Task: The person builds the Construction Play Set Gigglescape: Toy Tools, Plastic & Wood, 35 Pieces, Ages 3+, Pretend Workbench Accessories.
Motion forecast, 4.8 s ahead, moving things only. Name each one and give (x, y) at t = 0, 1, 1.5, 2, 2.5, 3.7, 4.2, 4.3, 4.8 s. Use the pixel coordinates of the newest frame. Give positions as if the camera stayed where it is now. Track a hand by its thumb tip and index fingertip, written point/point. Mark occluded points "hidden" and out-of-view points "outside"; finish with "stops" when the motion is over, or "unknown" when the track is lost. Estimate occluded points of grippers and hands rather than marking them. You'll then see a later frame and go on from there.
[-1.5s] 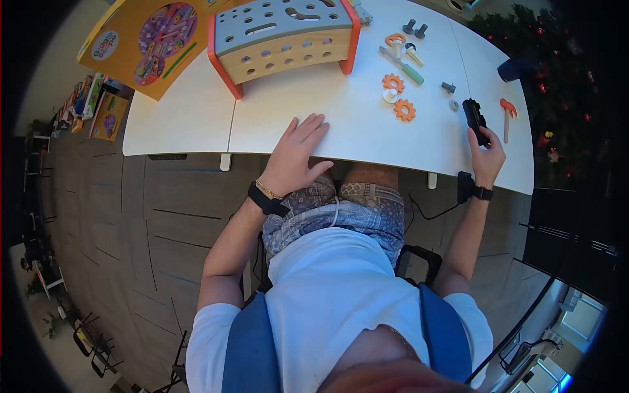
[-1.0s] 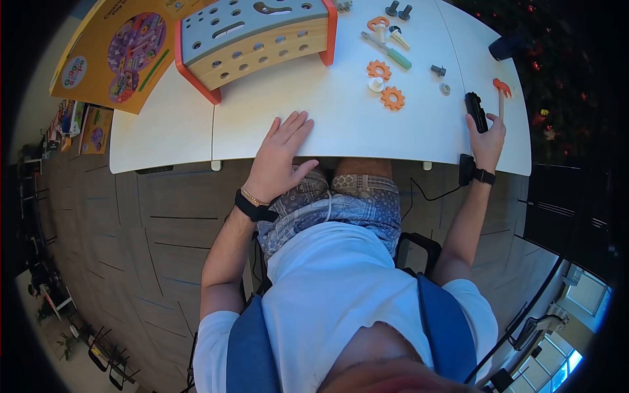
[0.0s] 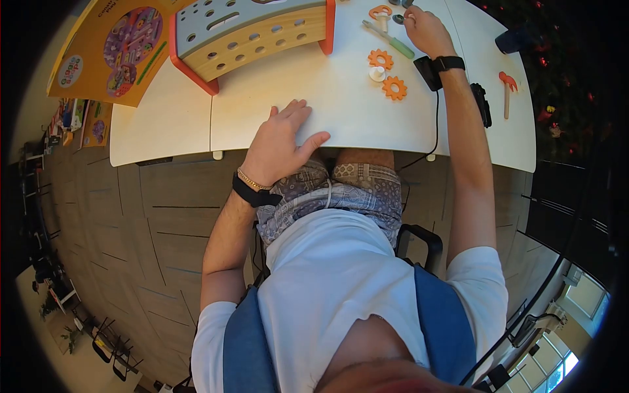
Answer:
wooden toy workbench: (251, 31) (252, 28) (267, 18) (258, 21) (258, 21) (264, 16) (259, 17) stops
cream toy bolt: (410, 47) (420, 92) (384, 93) (323, 99) (310, 112) (274, 59) (253, 52) (252, 51) (246, 48)
orange toy gear: (394, 88) (399, 84) (353, 81) (303, 97) (289, 90) (272, 50) (254, 43) (254, 43) (247, 38)
left hand: (323, 133)/(308, 106) (202, 71)/(173, 59) (216, 57)/(191, 38) (297, 99)/(307, 94) (281, 98)/(289, 82) (224, 18)/(219, 2) (267, 50)/(228, 13) (264, 52)/(224, 13) (254, 49)/(228, 21)
right hand: (405, 23)/(408, 17) (389, 91)/(408, 85) (354, 89)/(358, 86) (296, 117)/(301, 71) (307, 120)/(302, 93) (269, 60)/(278, 43) (263, 45)/(263, 32) (262, 44)/(262, 30) (257, 47)/(265, 8)

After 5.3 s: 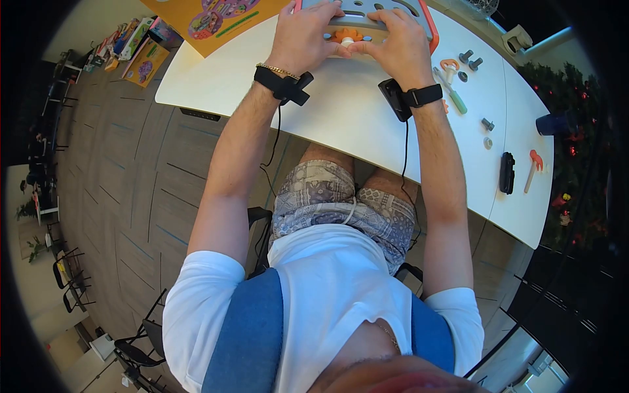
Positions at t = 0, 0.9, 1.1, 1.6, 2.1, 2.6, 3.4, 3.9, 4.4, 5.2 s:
wooden toy workbench: (362, 25) (358, 34) (356, 34) stops
cream toy bolt: (347, 42) (332, 51) stops
orange toy gear: (347, 36) (331, 44) stops
gray toy bolt: (476, 63) (476, 63) (476, 63) (486, 92) (486, 92) (491, 85) (481, 96) (474, 96) stops
gray toy bolt with washer: (487, 125) (487, 125) (487, 125) (487, 125) (487, 125) (487, 125) (488, 123) (489, 121) (488, 119) (433, 124)
left hand: (347, 47)/(337, 10) (334, 55)/(330, 6) (335, 57)/(328, 11) (341, 60)/(335, 10) (336, 55)/(328, 14) (336, 53)/(326, 15) (335, 56)/(329, 11) (339, 55)/(333, 12) (342, 53)/(331, 20) (416, 124)/(426, 105)
right hand: (353, 47)/(374, 21) (478, 89)/(484, 86) (481, 70)/(487, 62) (487, 91)/(489, 88) (488, 86)/(487, 93) (496, 77)/(486, 68) (469, 99)/(469, 85) (486, 120)/(495, 110) (488, 96)/(487, 114) (445, 105)/(433, 128)

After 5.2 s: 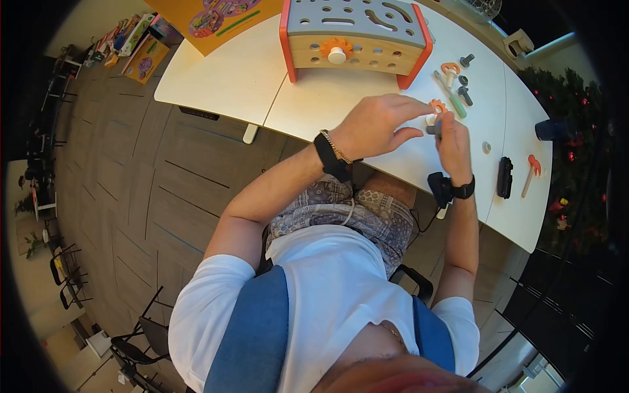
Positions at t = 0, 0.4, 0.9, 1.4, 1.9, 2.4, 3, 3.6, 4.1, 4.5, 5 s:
black handheld device: (504, 177) (504, 177) (504, 177) (504, 177) (504, 177) (509, 171) (486, 141) (484, 143) stops
gray toy bolt with washer: (433, 129) (407, 124) (395, 124) (385, 125) (384, 125) (384, 126) (386, 128) (395, 123) (402, 117) (404, 92) (381, 58)
light gray toy nut: (486, 147) (486, 147) (487, 148) (480, 135) (472, 122) stops
green-handled toy screwdriver: (451, 95) (451, 95) (451, 95) (451, 95) (451, 95) (451, 95) (451, 95) (465, 97) (440, 109) (443, 102) (412, 57)
left hand: (417, 128)/(427, 110) (405, 128)/(415, 114) (394, 130)/(401, 117) (389, 133)/(383, 116) (386, 131)/(385, 118) (384, 133)/(388, 119) (383, 134)/(390, 122) (392, 128)/(401, 116) (404, 118)/(412, 104) (393, 85)/(409, 56) (375, 66)/(372, 17)
right hand: (446, 110)/(433, 132) (411, 124)/(410, 128) (486, 145)/(495, 135) (478, 137)/(482, 134) (484, 122)/(494, 112) (498, 170)/(509, 171) (477, 134)/(486, 127) (471, 109)/(475, 111) (409, 112)/(425, 122) (407, 99)/(426, 109) (384, 60)/(396, 61)

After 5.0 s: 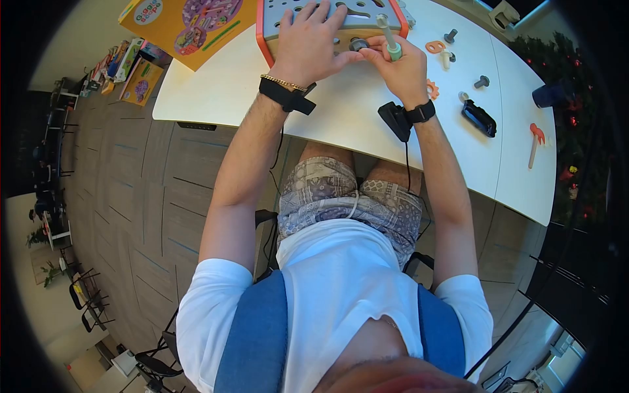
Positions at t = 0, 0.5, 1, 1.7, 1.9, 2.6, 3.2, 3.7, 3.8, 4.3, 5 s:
wooden toy workbench: (334, 28) (336, 38) (335, 35) (333, 30) (332, 29) (332, 30) (331, 8) (302, 15) (301, 20) (329, 92) (350, 96)
cream toy bolt: hidden hidden hidden hidden hidden hidden hidden hidden hidden (303, 101) (320, 109)
gray toy bolt with washer: (358, 45) (364, 45) (365, 45) hidden hidden hidden hidden hidden hidden (288, 60) (304, 72)
green-handled toy screwdriver: (389, 39) (407, 65) (392, 72) (399, 80) (401, 74) (402, 66) (424, 113) stops
left hand: (353, 54)/(340, 7) (360, 52)/(367, 17) (362, 50)/(369, 17) (379, 61)/(390, 53) (377, 53)/(383, 51) (358, 38)/(374, 14) (344, 17)/outside outside outside (267, 70)/(290, 57) (292, 75)/(304, 65)
right hand: (361, 47)/(374, 46) (413, 74)/(409, 77) (394, 81)/(395, 66) (400, 63)/(381, 71) (402, 79)/(405, 81) (415, 74)/(403, 84) (429, 122)/(436, 117) (455, 106)/(462, 102) (466, 88)/(471, 86) (447, 52)/(444, 46) (449, 56)/(448, 48)

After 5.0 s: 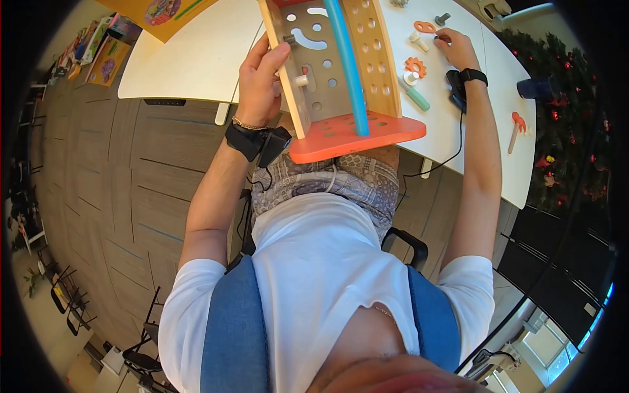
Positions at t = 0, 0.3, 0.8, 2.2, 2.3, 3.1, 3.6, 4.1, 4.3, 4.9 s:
wooden toy workbench: (336, 69) (343, 72) (355, 80) (372, 105) (373, 105) (381, 116) (377, 117) (378, 114) (377, 109) (375, 109)
cream toy bolt: (302, 81) (310, 85) (323, 91) (339, 115) (339, 116) (346, 126) (345, 127) (344, 127) hidden hidden
gray toy bolt with washer: (289, 40) (299, 44) (304, 49) (323, 68) (324, 68) (335, 79) (333, 82) (329, 79) (326, 78) (320, 77)
dark gray toy nut: (443, 39) (443, 38) hidden (343, 69) (344, 71) (354, 83) (351, 85) hidden hidden hidden
left hand: (276, 43)/(289, 33) (289, 48)/(298, 33) (315, 59)/(300, 29) (341, 86)/(326, 43) (345, 89)/(317, 44) (354, 101)/(332, 58) (350, 100)/(330, 60) (348, 99)/(325, 56) (348, 101)/(324, 54) (345, 102)/(316, 50)
right hand: (438, 38)/(438, 30) (438, 38)/(438, 30) (394, 55)/(383, 40) (342, 58)/(338, 66) (342, 58)/(337, 69) (353, 71)/(347, 78) (349, 69)/(346, 82) (350, 57)/(339, 84) (341, 59)/(333, 97) (343, 69)/(343, 96)

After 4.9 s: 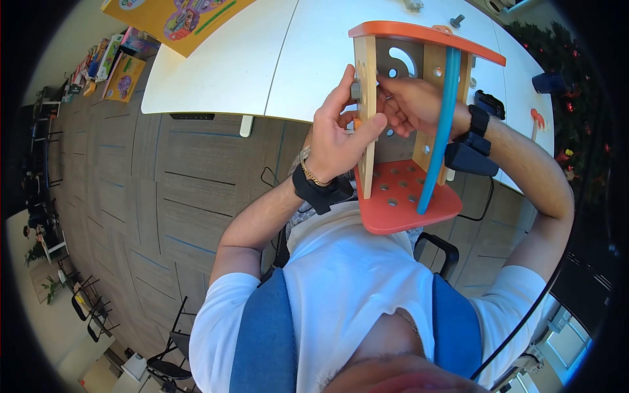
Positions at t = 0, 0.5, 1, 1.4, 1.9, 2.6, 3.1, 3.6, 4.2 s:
wooden toy workbench: (411, 120) (411, 116) (398, 84) (416, 42) (383, 42) (311, 52) (323, 32) (334, 36) (349, 35)
cream toy bolt: hidden hidden hidden (352, 69) (347, 108) (298, 94) (305, 71) (317, 66) (333, 60)
orange toy gear: (356, 125) (354, 126) (343, 99) (364, 64) (349, 93) (297, 85) (305, 60) (319, 55) (332, 53)
gray toy bolt with washer: (356, 90) (356, 91) (335, 60) (400, 13) (398, 80) (347, 75) (351, 54) (362, 49) (378, 49)
white toy bolt with washer: hidden hidden hidden hidden hidden (436, 84) (437, 83) (438, 82) (422, 90)
left hand: (383, 114)/(349, 62) (384, 121)/(346, 54) (376, 97)/(308, 31) (295, 49)/(363, 47) (267, 54)/(297, 35) (213, 45)/(228, 30) (266, 43)/(240, 13) (279, 38)/(275, 18) (407, 86)/(408, 61)
right hand: (376, 80)/(377, 107) (373, 71)/(369, 109) (465, 6)/(465, 53) (520, 38)/(496, 61) (495, 38)/(463, 20) (387, 41)/(375, 32) (414, 33)/(412, 23) (441, 86)/(441, 71) (432, 90)/(420, 76)

